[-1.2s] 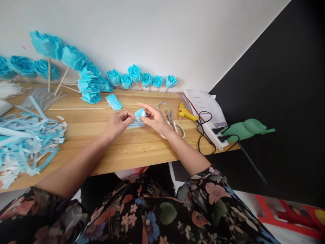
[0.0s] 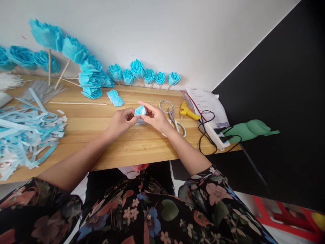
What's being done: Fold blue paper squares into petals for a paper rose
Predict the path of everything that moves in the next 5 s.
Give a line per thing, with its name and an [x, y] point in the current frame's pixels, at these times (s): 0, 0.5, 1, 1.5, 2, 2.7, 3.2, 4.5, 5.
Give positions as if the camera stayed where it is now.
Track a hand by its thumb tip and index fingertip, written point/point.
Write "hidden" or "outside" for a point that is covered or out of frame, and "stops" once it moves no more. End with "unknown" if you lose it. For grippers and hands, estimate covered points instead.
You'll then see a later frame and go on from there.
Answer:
left hand: [140, 117]/[134, 121] [138, 116]/[134, 122] [138, 117]/[134, 121] [138, 118]/[134, 121] [135, 114]/[131, 119] [137, 115]/[136, 116] [136, 111]/[135, 104] [135, 114]/[134, 117] [135, 110]/[131, 112]
right hand: [140, 117]/[136, 103] [141, 117]/[135, 104] [140, 117]/[135, 106] [140, 118]/[135, 106] [143, 114]/[139, 109] [141, 113]/[145, 117] [140, 117]/[144, 120] [142, 116]/[140, 116] [141, 115]/[141, 116]

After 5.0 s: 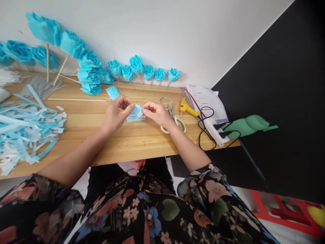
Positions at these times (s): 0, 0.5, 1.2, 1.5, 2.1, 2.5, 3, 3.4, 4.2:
left hand: [135, 105]/[131, 107] [137, 108]/[138, 110] [138, 110]/[138, 112] [137, 109]/[138, 113] [134, 102]/[135, 100] [138, 108]/[135, 110] [135, 106]/[133, 110] [137, 107]/[135, 110] [139, 109]/[138, 111]

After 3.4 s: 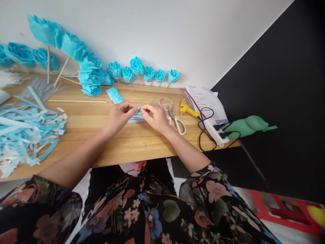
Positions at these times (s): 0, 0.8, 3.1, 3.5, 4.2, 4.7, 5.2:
single blue paper petal: [138, 110] [140, 108] [131, 101] [132, 103] [135, 110] [136, 118] [137, 107]
left hand: [138, 109]/[136, 111] [140, 110]/[139, 113] [125, 99]/[123, 104] [127, 100]/[125, 107] [133, 103]/[128, 112] [137, 109]/[132, 116] [130, 97]/[133, 109]

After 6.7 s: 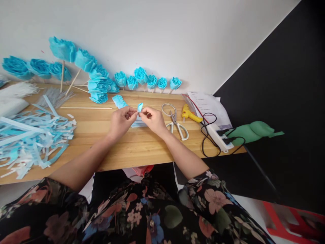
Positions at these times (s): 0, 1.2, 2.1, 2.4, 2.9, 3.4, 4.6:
single blue paper petal: [140, 108] [140, 109] [140, 110] [139, 107] [147, 100] [146, 101] [136, 122]
left hand: [137, 114]/[137, 113] [136, 114]/[137, 116] [135, 114]/[137, 117] [133, 111]/[133, 114] [82, 87]/[85, 90] [43, 110]/[39, 101] [134, 118]/[131, 123]
right hand: [140, 114]/[140, 117] [139, 115]/[141, 118] [139, 115]/[140, 118] [140, 114]/[141, 117] [148, 106]/[149, 108] [147, 106]/[148, 110] [139, 117]/[139, 119]

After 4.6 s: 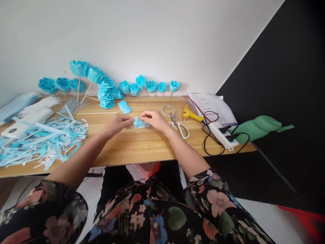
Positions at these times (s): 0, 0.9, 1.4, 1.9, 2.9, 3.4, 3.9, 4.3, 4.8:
single blue paper petal: [138, 122] [141, 111] [146, 106] [147, 103] [148, 102] [147, 104] [144, 107] [148, 103] [148, 102]
row of stacked blue paper petals: [124, 107] [124, 107] [124, 107] [124, 107] [124, 107] [129, 111] [140, 112] [148, 113] [145, 110]
long wooden skewer: [97, 113] [97, 113] [97, 113] [95, 119] [90, 118] stops
pale blue-white paper square: hidden hidden hidden hidden hidden [142, 120] [151, 123] [153, 128] [150, 126]
left hand: [135, 118]/[133, 124] [138, 111]/[135, 117] [120, 112]/[121, 111] [111, 114]/[110, 117] [120, 100]/[121, 103] [123, 103]/[123, 106] [137, 101]/[136, 104] [143, 100]/[146, 109] [144, 112]/[143, 117]
right hand: [139, 118]/[140, 120] [145, 107]/[144, 109] [149, 104]/[148, 107] [151, 101]/[151, 106] [154, 100]/[152, 103] [152, 102]/[150, 105] [149, 104]/[147, 106] [152, 101]/[151, 103] [155, 100]/[153, 102]

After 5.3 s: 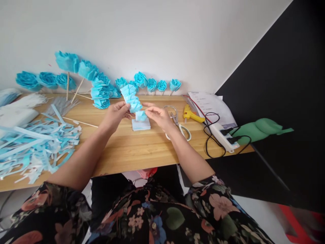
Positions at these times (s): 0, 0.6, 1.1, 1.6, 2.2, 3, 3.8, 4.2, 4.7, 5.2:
single blue paper petal: [141, 115] [138, 124] [140, 115] [141, 115] [142, 114] [143, 117] stops
row of stacked blue paper petals: [131, 98] [126, 98] [133, 102] [134, 102] [136, 101] [140, 104] [141, 104] [141, 102] [138, 101] [135, 102]
left hand: [133, 104]/[133, 109] [130, 103]/[129, 108] [136, 107]/[135, 112] [137, 107]/[135, 113] [139, 111]/[138, 112] [142, 115]/[139, 114] [141, 115]/[139, 112] [141, 115]/[140, 111] [140, 115]/[138, 111] [138, 111]/[138, 108]
right hand: [145, 111]/[144, 114] [141, 119]/[141, 122] [143, 113]/[142, 113] [144, 112]/[147, 109] [145, 111]/[148, 108] [143, 115]/[142, 102] [142, 114]/[142, 103] [142, 114]/[142, 103] [144, 112]/[142, 102] [140, 110]/[139, 99]

